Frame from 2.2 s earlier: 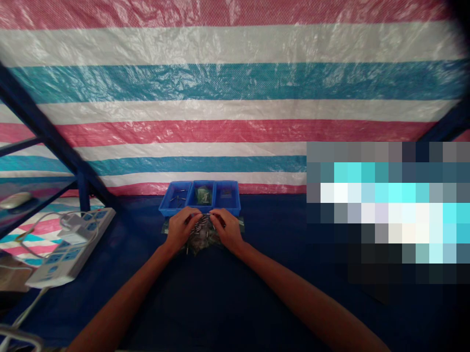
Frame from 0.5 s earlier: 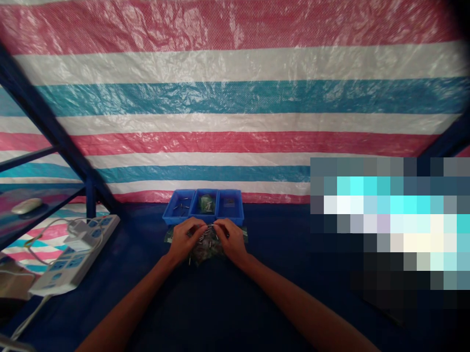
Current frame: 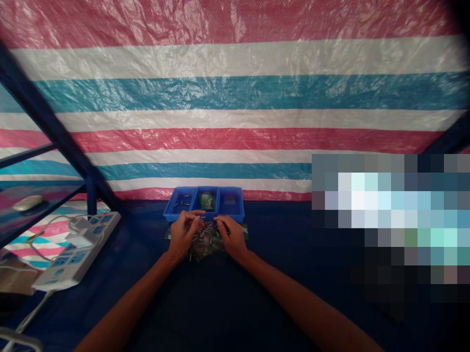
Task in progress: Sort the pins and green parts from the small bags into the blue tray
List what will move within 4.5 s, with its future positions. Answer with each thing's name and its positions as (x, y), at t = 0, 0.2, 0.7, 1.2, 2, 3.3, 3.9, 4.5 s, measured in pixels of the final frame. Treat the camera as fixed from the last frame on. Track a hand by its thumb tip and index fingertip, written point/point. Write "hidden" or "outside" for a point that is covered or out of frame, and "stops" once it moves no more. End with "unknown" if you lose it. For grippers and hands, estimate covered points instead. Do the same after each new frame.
left hand: (199, 219)/(198, 221) (200, 220)/(201, 220) (205, 222)/(205, 215) (203, 221)/(205, 212) (200, 218)/(203, 211) (206, 221)/(206, 215) (204, 221)/(205, 229) (204, 222)/(208, 221)
right hand: (220, 223)/(213, 221) (221, 222)/(213, 221) (222, 223)/(214, 221) (214, 227)/(209, 226) (210, 231)/(207, 232) (218, 222)/(214, 224) stops

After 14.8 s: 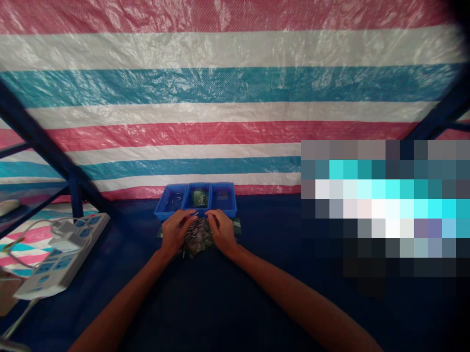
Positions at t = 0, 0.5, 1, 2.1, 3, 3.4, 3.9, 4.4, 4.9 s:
right hand: (211, 216)/(204, 216) (210, 217)/(204, 216) (208, 219)/(202, 218) (204, 224)/(201, 221) stops

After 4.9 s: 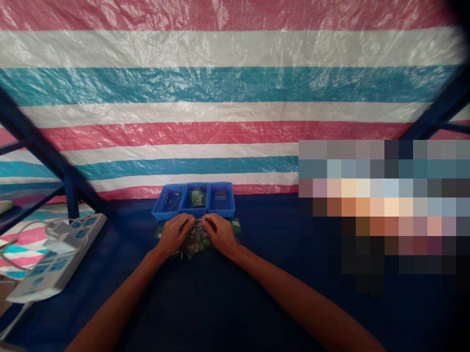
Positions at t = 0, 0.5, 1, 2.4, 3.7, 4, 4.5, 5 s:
left hand: (193, 222)/(195, 222) (196, 224)/(197, 222) (194, 222)/(193, 227) (192, 220)/(195, 212) (192, 220)/(191, 227) (191, 219)/(189, 231) (194, 222)/(195, 222) (192, 221)/(191, 230)

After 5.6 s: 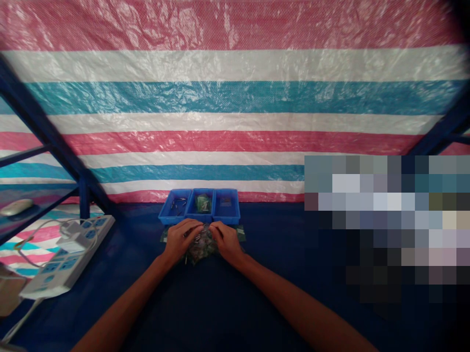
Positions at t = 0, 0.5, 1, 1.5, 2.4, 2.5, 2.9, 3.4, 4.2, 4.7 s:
small silver metal pin: (206, 226) (206, 225) (205, 225) (206, 224) (203, 222) (203, 222) (204, 226) (205, 226) (208, 224) (183, 201)
left hand: (201, 228)/(203, 227) (200, 227)/(199, 227) (199, 226)/(201, 225) (198, 224)/(203, 219) (198, 225)/(201, 217) (199, 226)/(201, 217) (199, 226)/(202, 218) (202, 227)/(203, 219) (203, 227)/(203, 224) (181, 212)/(184, 206)

